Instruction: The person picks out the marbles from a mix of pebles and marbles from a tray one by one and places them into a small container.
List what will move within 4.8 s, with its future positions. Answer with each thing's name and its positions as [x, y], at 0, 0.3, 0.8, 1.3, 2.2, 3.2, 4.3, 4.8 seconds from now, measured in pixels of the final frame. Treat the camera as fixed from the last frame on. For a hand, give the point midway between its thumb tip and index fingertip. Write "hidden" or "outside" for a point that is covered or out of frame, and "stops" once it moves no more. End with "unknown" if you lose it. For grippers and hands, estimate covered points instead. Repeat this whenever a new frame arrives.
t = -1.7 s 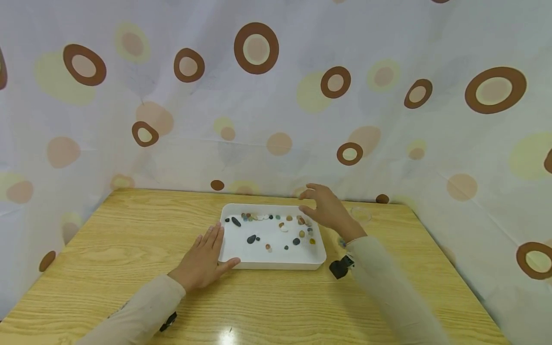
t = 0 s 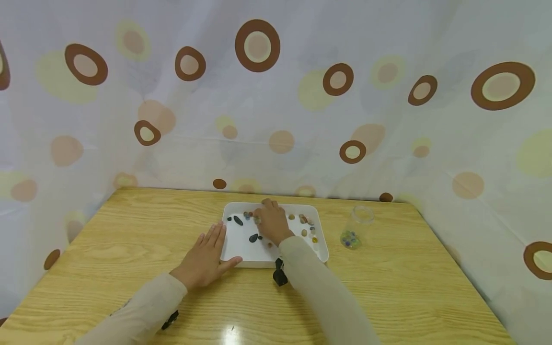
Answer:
pale green glass marble: [255, 218] [257, 219] [258, 221] [277, 213] [364, 208] [365, 211] hidden hidden
right hand: [263, 218] [263, 220] [265, 223] [284, 214] [366, 208] [368, 211] [303, 202] [267, 214]

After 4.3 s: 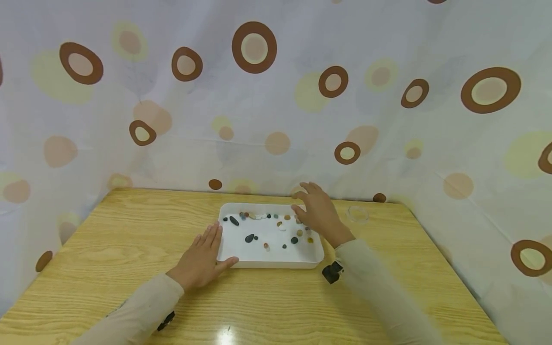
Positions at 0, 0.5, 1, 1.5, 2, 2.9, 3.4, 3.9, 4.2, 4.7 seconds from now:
blue-gray glass marble: [243, 218] [243, 218] [243, 218] [243, 218] [244, 221] [251, 221] [260, 218] [301, 206] [335, 206] [356, 211]
right hand: [299, 202] [263, 214] [253, 217] [252, 218] [250, 223] [258, 223] [267, 218] [305, 207] [339, 204] [360, 210]

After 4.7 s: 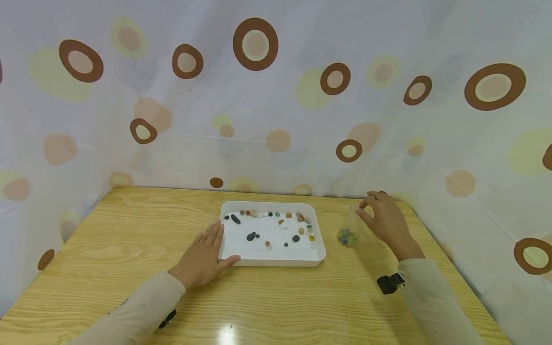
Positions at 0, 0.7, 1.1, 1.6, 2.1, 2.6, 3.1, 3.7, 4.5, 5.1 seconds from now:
reddish-brown glass marble: [248, 213] [248, 213] [248, 213] [248, 213] [248, 213] [248, 213] [248, 213] [249, 217] [251, 219] [265, 218]
right hand: [362, 209] [361, 210] [361, 209] [334, 203] [288, 204] [257, 212] [255, 214] [256, 216] [258, 219] [271, 220]

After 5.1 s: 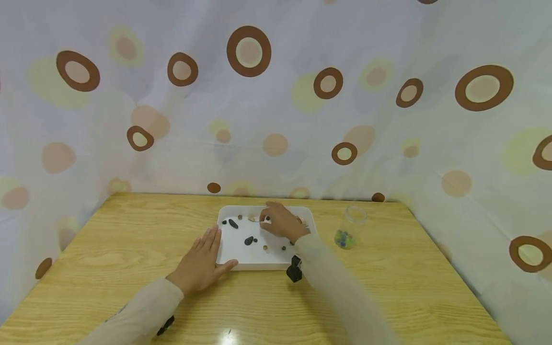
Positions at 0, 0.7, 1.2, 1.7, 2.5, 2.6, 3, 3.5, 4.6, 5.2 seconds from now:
reddish-brown glass marble: [261, 221] [312, 211] [351, 206] [353, 210] hidden hidden hidden hidden hidden hidden
right hand: [268, 223] [316, 213] [353, 207] [356, 210] [355, 210] [354, 209] [330, 205] [286, 208] [247, 218] [248, 220]

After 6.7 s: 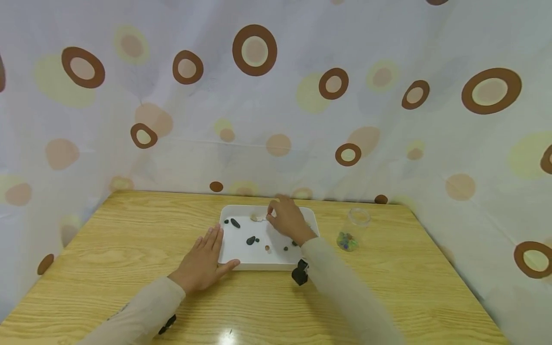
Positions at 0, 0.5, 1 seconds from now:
gray-brown glass marble: [268, 216] [313, 201] hidden
right hand: [275, 214] [319, 203] unknown

